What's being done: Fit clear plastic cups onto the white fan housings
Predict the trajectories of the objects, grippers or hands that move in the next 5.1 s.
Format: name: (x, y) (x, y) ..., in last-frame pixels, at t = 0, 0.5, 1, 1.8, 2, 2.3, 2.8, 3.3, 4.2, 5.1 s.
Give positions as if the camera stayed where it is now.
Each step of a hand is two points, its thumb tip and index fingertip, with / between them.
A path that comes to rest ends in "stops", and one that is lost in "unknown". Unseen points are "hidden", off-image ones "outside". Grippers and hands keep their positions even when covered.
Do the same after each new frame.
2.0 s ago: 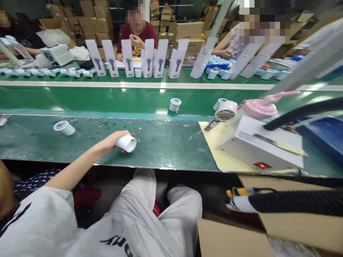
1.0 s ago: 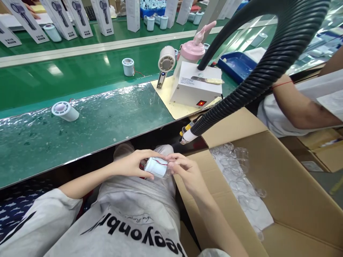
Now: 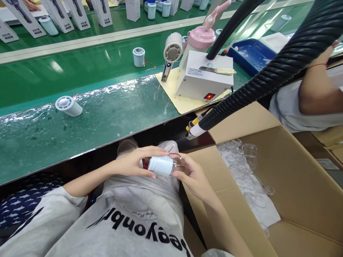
white fan housing with wires: (160, 166) (160, 165) (181, 145) (180, 166) (172, 167) (167, 164) (155, 154) (158, 167) (162, 162) (161, 169)
clear plastic cup: (177, 166) (173, 167) (184, 155) (236, 211) outside hidden hidden hidden hidden hidden
clear plastic cup: hidden hidden hidden hidden hidden hidden hidden (177, 160) (176, 169) (177, 171)
left hand: (157, 182)/(172, 155) (156, 180)/(171, 153) (183, 147)/(184, 132) (184, 165)/(179, 160) (178, 162)/(173, 160) (172, 156)/(167, 157) (159, 145)/(156, 145) (167, 164)/(165, 164) (163, 173)/(169, 151) (157, 185)/(173, 157)
right hand: (171, 171)/(168, 157) (175, 162)/(169, 158) (191, 148)/(184, 145) (243, 215)/(235, 200) outside outside (230, 148)/(230, 155) (173, 170)/(167, 160) (167, 175)/(167, 161) (170, 177)/(169, 161)

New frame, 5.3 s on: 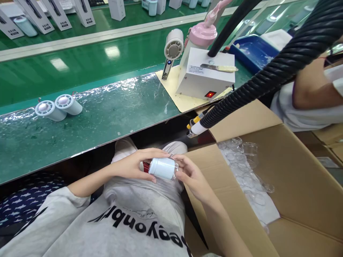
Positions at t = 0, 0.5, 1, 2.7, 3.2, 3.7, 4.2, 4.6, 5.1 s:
white fan housing with wires: (162, 168) (162, 169) (161, 170) (107, 55) (111, 58) stops
white fan housing with wires: (69, 104) (69, 104) (69, 104) (69, 104) (50, 105) (110, 121) (153, 159) (153, 158) (157, 160)
clear plastic cup: (175, 170) (172, 171) (168, 171) (107, 58) (112, 61) stops
clear plastic cup: hidden hidden hidden hidden hidden (188, 162) (168, 159) (168, 156) (172, 163)
left hand: (157, 184)/(173, 156) (156, 186)/(173, 157) (157, 184)/(170, 159) (120, 56)/(100, 50) (74, 103)/(58, 107) (116, 112)/(125, 120) (160, 158)/(162, 157) (159, 155)/(160, 155) (159, 174)/(167, 153)
right hand: (174, 171)/(170, 160) (175, 159)/(168, 166) (175, 155)/(162, 180) (229, 134)/(225, 139) unknown

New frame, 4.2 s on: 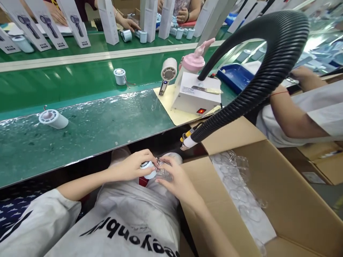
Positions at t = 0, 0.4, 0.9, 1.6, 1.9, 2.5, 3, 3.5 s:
white fan housing with wires: (148, 169) (149, 168) (153, 171) (155, 171) (156, 175) (157, 178) (158, 179) (158, 181)
clear plastic cup: (163, 170) (163, 167) (166, 174) (167, 179) (172, 179) (171, 180) (167, 182) (164, 183)
left hand: (155, 168)/(157, 168) (154, 165)/(155, 165) (153, 185)/(162, 164) (154, 183)/(162, 161) (154, 190)/(166, 165) (152, 195)/(166, 168) (151, 195)/(166, 168) (150, 197)/(166, 170)
right hand: (157, 177)/(155, 170) (158, 173)/(154, 167) (166, 167)/(167, 177) (159, 183)/(158, 171) (162, 185)/(162, 171) (168, 179)/(164, 171) (169, 170)/(163, 174) (165, 166)/(152, 179)

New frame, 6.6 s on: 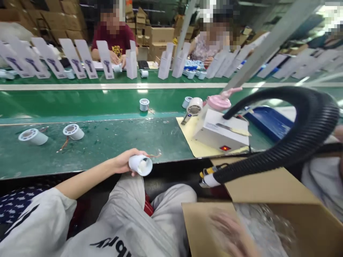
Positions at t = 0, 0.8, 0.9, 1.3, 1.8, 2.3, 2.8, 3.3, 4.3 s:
white fan housing with wires: (140, 164) (164, 195) (165, 197) (168, 201) (169, 204) (170, 207) (169, 209) (169, 212) (172, 213)
clear plastic cup: hidden (176, 207) (177, 209) (183, 208) (183, 216) (186, 216) (181, 217) (178, 218) (177, 217)
left hand: (145, 150)/(147, 161) (166, 212)/(170, 190) (164, 217)/(171, 194) (165, 217)/(177, 194) (164, 222)/(178, 194) (163, 224)/(180, 198) (161, 227)/(180, 201) (160, 229)/(180, 203) (162, 231)/(180, 199)

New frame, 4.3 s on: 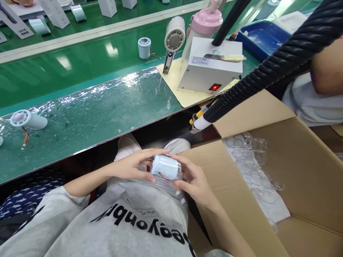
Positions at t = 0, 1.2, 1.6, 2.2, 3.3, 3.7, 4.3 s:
white fan housing with wires: (165, 167) (97, 36) (150, 38) stops
white fan housing with wires: (28, 119) (28, 119) (23, 129) (101, 123) (116, 132) (149, 155) (154, 156)
clear plastic cup: (170, 168) (98, 39) (150, 41) stops
clear plastic cup: hidden hidden hidden (180, 164) (164, 159) (166, 158) (169, 162)
left hand: (158, 184)/(171, 152) (110, 70)/(100, 55) (34, 99)/(24, 103) (98, 108)/(110, 120) (121, 115)/(127, 127) (156, 158)/(156, 150) (155, 167)/(161, 146)

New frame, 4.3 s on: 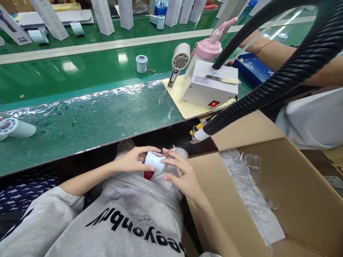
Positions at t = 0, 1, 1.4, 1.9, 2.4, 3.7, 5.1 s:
white fan housing with wires: (155, 161) (170, 154) (183, 145) (169, 164) (166, 170) (164, 174) (141, 133)
clear plastic cup: (169, 168) (183, 163) (193, 155) (186, 170) (183, 174) (173, 176) (146, 136)
left hand: (156, 172)/(162, 153) (170, 163)/(175, 143) (184, 151)/(187, 136) (164, 178)/(178, 153) (159, 184)/(178, 158) (158, 189)/(175, 164) (148, 150)/(150, 139)
right hand: (160, 172)/(159, 163) (175, 167)/(179, 154) (187, 155)/(190, 145) (172, 178)/(176, 163) (171, 184)/(175, 163) (178, 159)/(159, 181) (209, 167)/(200, 161)

